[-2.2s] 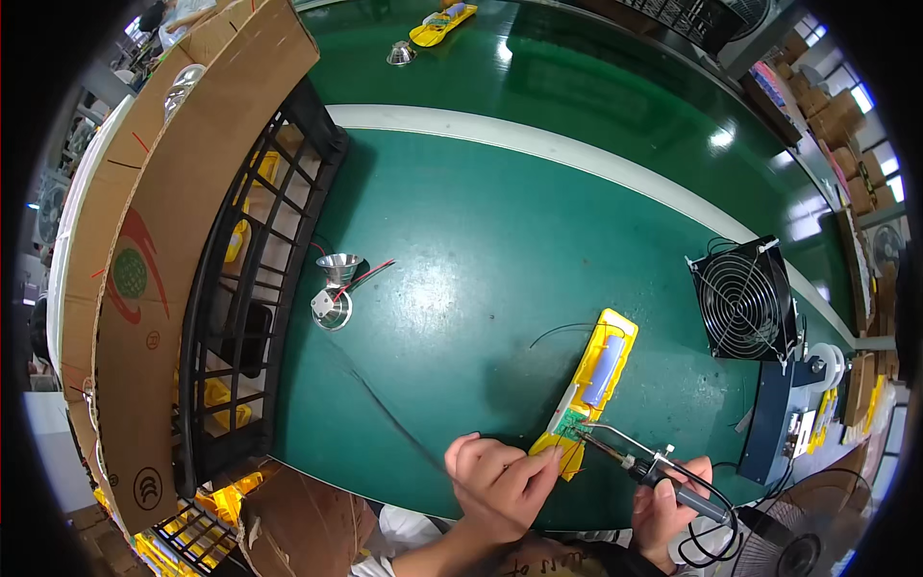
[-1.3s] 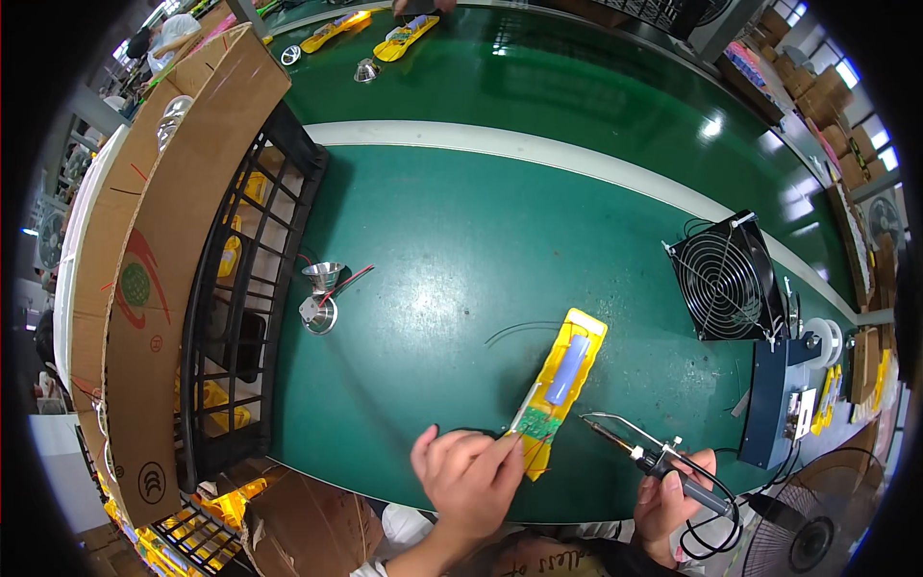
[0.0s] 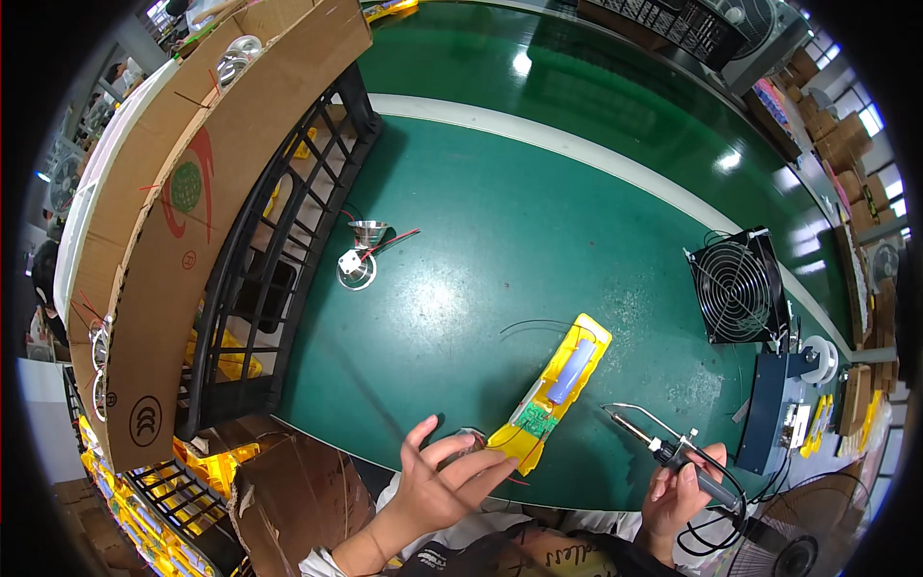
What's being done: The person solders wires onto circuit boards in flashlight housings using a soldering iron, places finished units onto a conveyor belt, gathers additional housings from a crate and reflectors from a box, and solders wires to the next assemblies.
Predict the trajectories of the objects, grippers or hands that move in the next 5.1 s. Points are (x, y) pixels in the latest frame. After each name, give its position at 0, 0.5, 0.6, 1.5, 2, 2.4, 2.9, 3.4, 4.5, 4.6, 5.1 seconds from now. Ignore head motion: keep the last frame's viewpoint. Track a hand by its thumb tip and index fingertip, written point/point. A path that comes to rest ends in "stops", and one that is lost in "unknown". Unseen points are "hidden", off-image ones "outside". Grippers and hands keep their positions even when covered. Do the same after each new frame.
soldering iron: (678, 462) (652, 478) (647, 475) (640, 474) (639, 473) (639, 474) (637, 474) (654, 473) (674, 459) (686, 451) (670, 409)
yellow flashlight housing: (555, 394) (555, 390) (557, 388) (557, 388) (557, 388) (557, 388) (557, 388) (557, 388) (561, 395) (565, 361) (509, 50)
silver reflector with wires: (470, 441) (469, 453) (467, 451) (468, 455) (470, 454) (470, 453) (469, 452) hidden (502, 479) (500, 447) (483, 227)
left hand: (486, 467)/(506, 462) (515, 458)/(515, 457) (515, 458)/(516, 454) (517, 461)/(521, 457) (518, 462)/(520, 457) (520, 461)/(519, 457) (519, 460)/(518, 457) (519, 458)/(516, 458) (515, 473)/(494, 438) (515, 439)/(486, 391) (510, 84)/(480, 66)
right hand: (692, 461)/(693, 458) (664, 480)/(677, 470) (659, 474)/(673, 468) (648, 473)/(667, 469) (647, 473)/(667, 466) (647, 475)/(666, 467) (645, 476)/(665, 467) (668, 471)/(680, 466) (690, 458)/(693, 457) (697, 449)/(699, 449) (694, 435)/(695, 435)

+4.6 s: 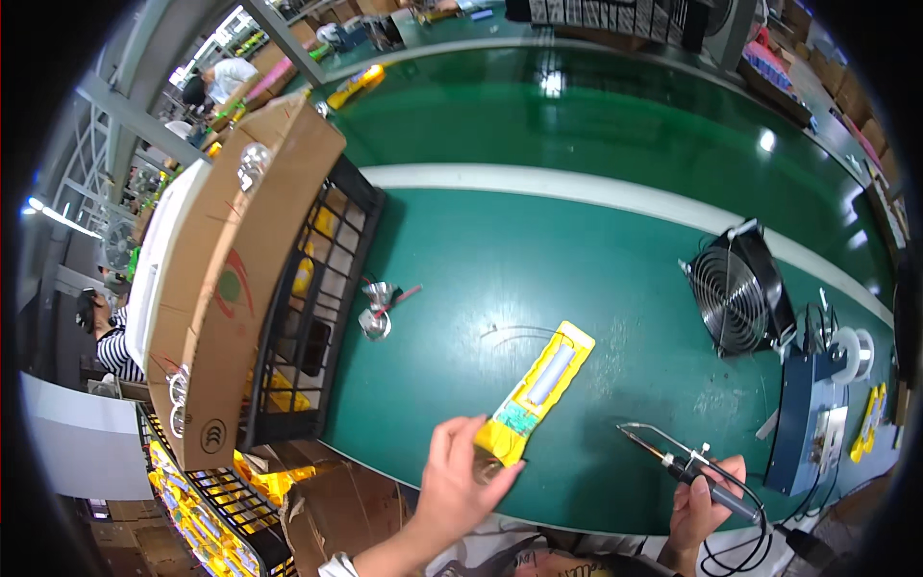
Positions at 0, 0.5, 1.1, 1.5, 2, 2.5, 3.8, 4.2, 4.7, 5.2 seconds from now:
soldering iron: (692, 475) (689, 428) hidden hidden hidden hidden (735, 436) (735, 442) (704, 478) (699, 466)
yellow flashlight housing: (539, 391) (490, 98) (427, 88) stops
yellow flashlight housing: hidden hidden hidden (199, 531) (218, 515) (188, 520) (545, 415) (545, 415) (553, 413) (557, 414)
silver reflector with wires: (486, 466) (444, 297) (404, 118) stops
silver reflector with wires: (375, 323) (375, 323) (375, 323) (375, 323) (375, 323) (375, 323) (385, 292) (451, 413) hidden hidden
left hand: (518, 460)/(485, 418) (502, 127)/(472, 116) (504, 387)/(479, 330) (202, 520)/(190, 526) (216, 507)/(215, 520) (189, 530)/(193, 515) (403, 303)/(398, 300) (458, 424)/(459, 420) (528, 476)/(524, 473) (540, 492)/(536, 487)
right hand: (702, 473)/(710, 472) (714, 455)/(717, 455) (700, 406)/(703, 404) (644, 401)/(650, 398) (665, 390)/(674, 390) (675, 399)/(685, 404) (741, 441)/(742, 439) (747, 445)/(745, 444) (720, 486)/(724, 477) (717, 471)/(720, 467)

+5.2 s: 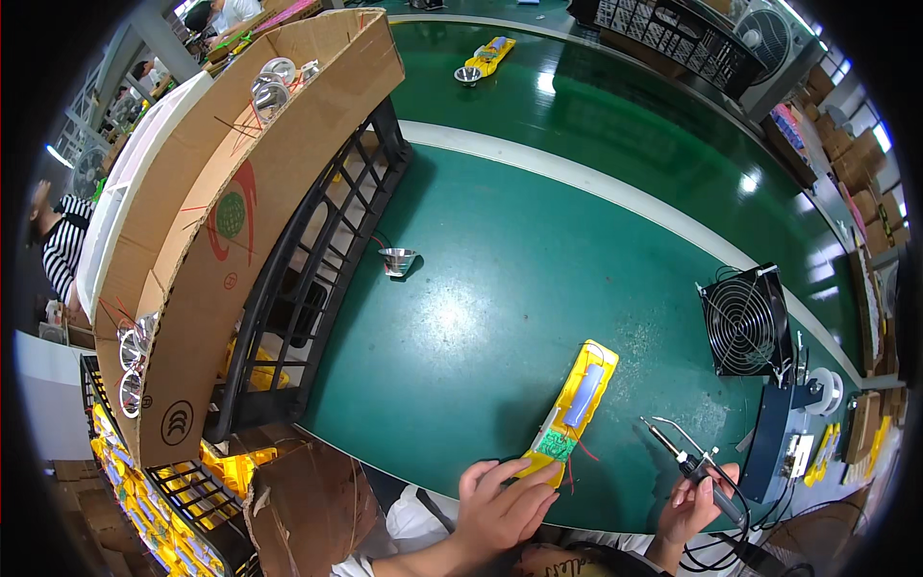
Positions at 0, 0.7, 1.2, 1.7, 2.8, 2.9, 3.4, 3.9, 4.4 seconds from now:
soldering iron: (694, 470) (696, 469) (696, 467) (694, 463) (657, 480) (654, 478) (653, 477) (655, 478) (661, 479)
left hand: (545, 491)/(544, 486) (534, 497)/(535, 496) (545, 470)/(537, 468) (550, 479)/(543, 475) stops
right hand: (712, 475)/(711, 471) (708, 470)/(709, 470) (708, 470)/(708, 469) (705, 465)/(707, 465) (670, 479)/(682, 473) (667, 477)/(679, 472) (667, 475)/(680, 471) (666, 476)/(682, 473) (675, 477)/(688, 475)

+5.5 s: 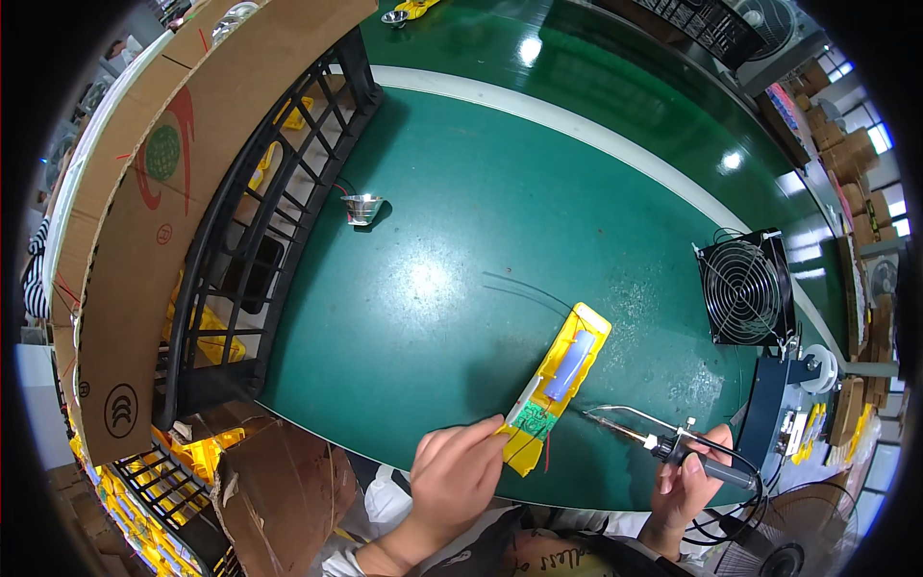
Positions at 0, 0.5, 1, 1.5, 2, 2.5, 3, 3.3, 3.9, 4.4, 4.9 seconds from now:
soldering iron: (676, 453) (677, 444) (683, 437) (677, 450) (654, 454) (648, 456) (649, 457) (648, 458) (676, 451) (712, 416) (688, 364)
yellow flashlight housing: (555, 385) (554, 388) (554, 388) (554, 388) (554, 388) (554, 388) (554, 388) (554, 388) (553, 386) (542, 127) (518, 14)
silver reflector with wires: hidden (470, 473) (458, 459) hidden hidden hidden hidden hidden hidden hidden hidden
left hand: (498, 447)/(496, 437) (498, 466)/(473, 453) (487, 461)/(475, 458) (508, 468)/(504, 464) (525, 462)/(518, 463) (521, 462)/(523, 464) (525, 463)/(522, 463) (523, 462)/(522, 462) (522, 470)/(513, 455) (536, 188)/(507, 155) (536, 64)/(504, 32)
right hand: (693, 455)/(700, 448) (695, 445)/(701, 440) (705, 436)/(707, 435) (698, 449)/(702, 439) (671, 453)/(684, 441) (667, 455)/(680, 443) (670, 456)/(679, 447) (669, 455)/(678, 447) (701, 448)/(704, 441) (725, 416)/(723, 421) (724, 394)/(715, 406)

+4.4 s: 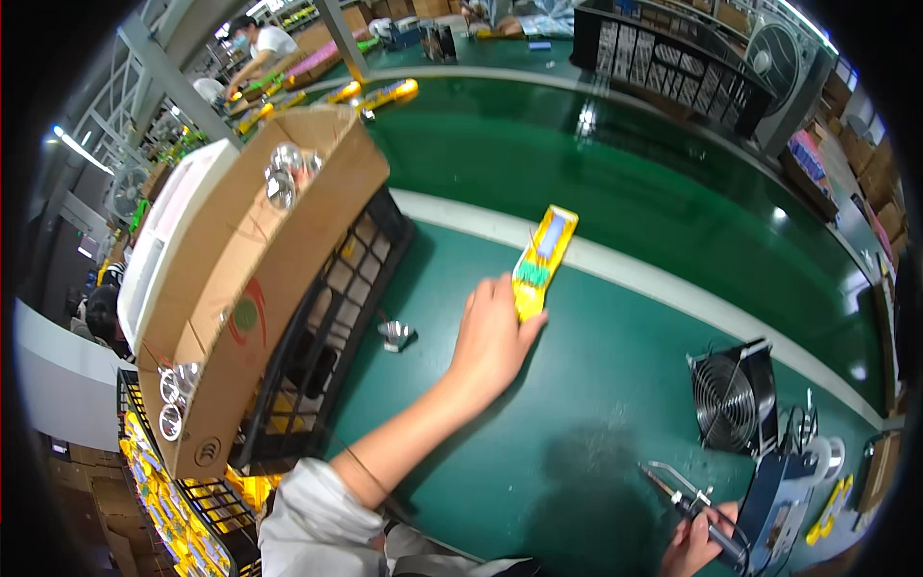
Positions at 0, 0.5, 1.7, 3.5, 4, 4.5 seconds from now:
soldering iron: (692, 512) (679, 463) hidden hidden hidden (707, 473)
yellow flashlight housing: (542, 260) (529, 130) (474, 131) stops
yellow flashlight housing: hidden hidden hidden outside outside (490, 442)
left hand: (537, 316)/(513, 286) (547, 182)/(517, 151) (228, 559)/(202, 557) outside outside (501, 471)/(475, 435)
right hand: (702, 514)/(706, 516) (710, 491)/(703, 501) (661, 472)/(666, 472) (654, 468)/(660, 473) (647, 462)/(653, 465) (711, 488)/(717, 487)

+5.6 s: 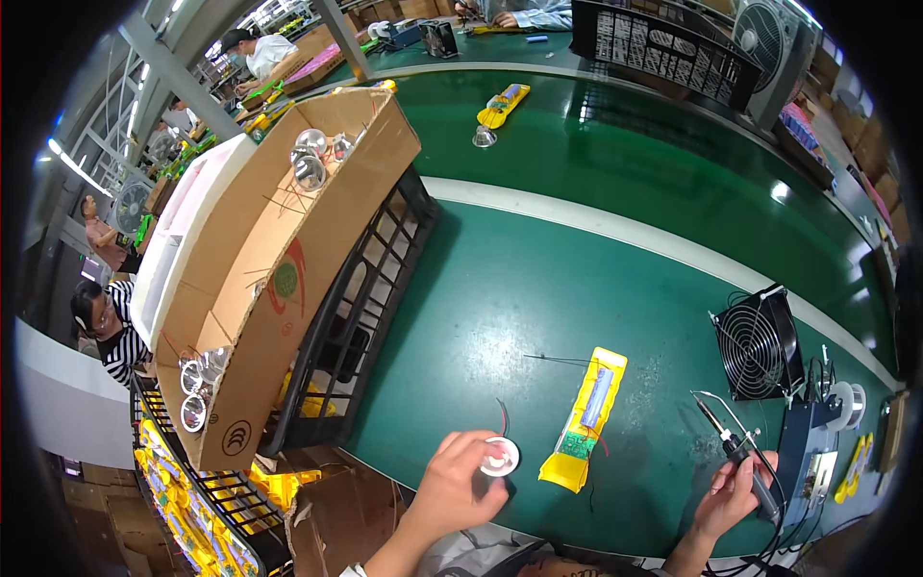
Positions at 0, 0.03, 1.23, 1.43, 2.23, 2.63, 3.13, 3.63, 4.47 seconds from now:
soldering iron: (738, 454) (738, 454) (664, 541) (647, 525) (648, 515) stops
silver reflector with wires: (499, 457) (500, 458) (526, 494) (530, 489) (518, 477) (518, 475) (517, 472) (516, 472) hidden
left hand: (495, 475)/(494, 460) (499, 473)/(495, 458) (552, 478)/(547, 479) (561, 479)/(554, 480) stops
right hand: (752, 457)/(751, 458) (752, 457)/(750, 458) (659, 545)/(673, 544) (637, 533)/(666, 525) (644, 517)/(669, 511) stops

